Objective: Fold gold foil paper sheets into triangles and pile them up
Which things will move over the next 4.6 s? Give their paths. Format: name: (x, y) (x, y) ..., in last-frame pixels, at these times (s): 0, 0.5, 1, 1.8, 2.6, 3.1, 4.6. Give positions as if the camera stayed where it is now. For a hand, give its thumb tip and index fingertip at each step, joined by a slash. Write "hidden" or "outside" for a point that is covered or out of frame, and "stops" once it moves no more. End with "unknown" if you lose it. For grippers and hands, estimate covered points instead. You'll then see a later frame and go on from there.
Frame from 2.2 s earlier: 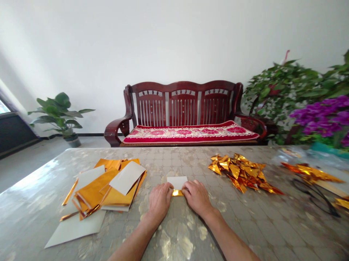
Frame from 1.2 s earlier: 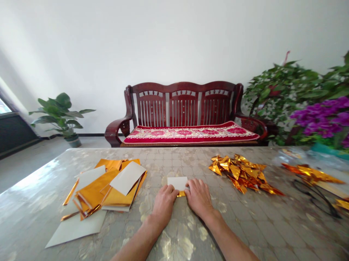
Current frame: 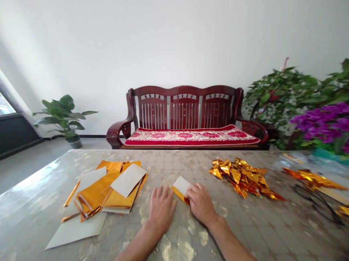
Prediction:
gold foil paper sheet with white back: (183, 190) (178, 199) stops
right hand: (191, 195)/(186, 199) (181, 202)/(175, 206) (180, 201)/(173, 204) (185, 197)/(178, 199) (186, 196)/(176, 193) stops

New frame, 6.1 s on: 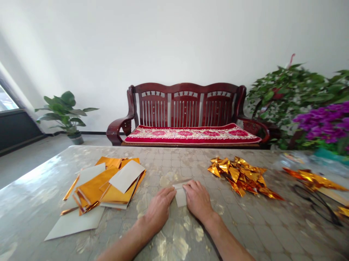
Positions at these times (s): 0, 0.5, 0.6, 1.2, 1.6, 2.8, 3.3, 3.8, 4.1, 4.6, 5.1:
gold foil paper sheet with white back: (181, 194) (181, 194) (181, 193) (182, 191) (183, 186) stops
left hand: (168, 199)/(179, 193) (171, 198)/(178, 195) (171, 198)/(178, 194) (176, 192)/(177, 193) (176, 189)/(176, 194) (176, 186)/(175, 191) (175, 185)/(174, 191) (175, 185)/(173, 190) (175, 185)/(173, 190) (174, 186)/(173, 184) (182, 191)/(182, 193)
right hand: (188, 191)/(184, 191) (186, 205)/(183, 191) (186, 204)/(184, 194) (192, 199)/(187, 196) (195, 192)/(188, 189) (194, 184)/(191, 186) (194, 185)/(192, 187) stops

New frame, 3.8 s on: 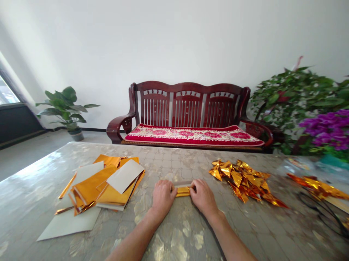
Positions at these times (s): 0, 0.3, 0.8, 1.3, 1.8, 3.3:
left hand: (175, 187)/(173, 193) (174, 187)/(172, 192) (174, 188)/(172, 186) (182, 194)/(182, 196) (184, 206)/(187, 195) (176, 194)/(180, 195)
right hand: (194, 187)/(192, 190) (194, 187)/(192, 190) (194, 187)/(192, 190) (193, 186)/(194, 188) (194, 185)/(197, 175) (185, 191)/(185, 195)

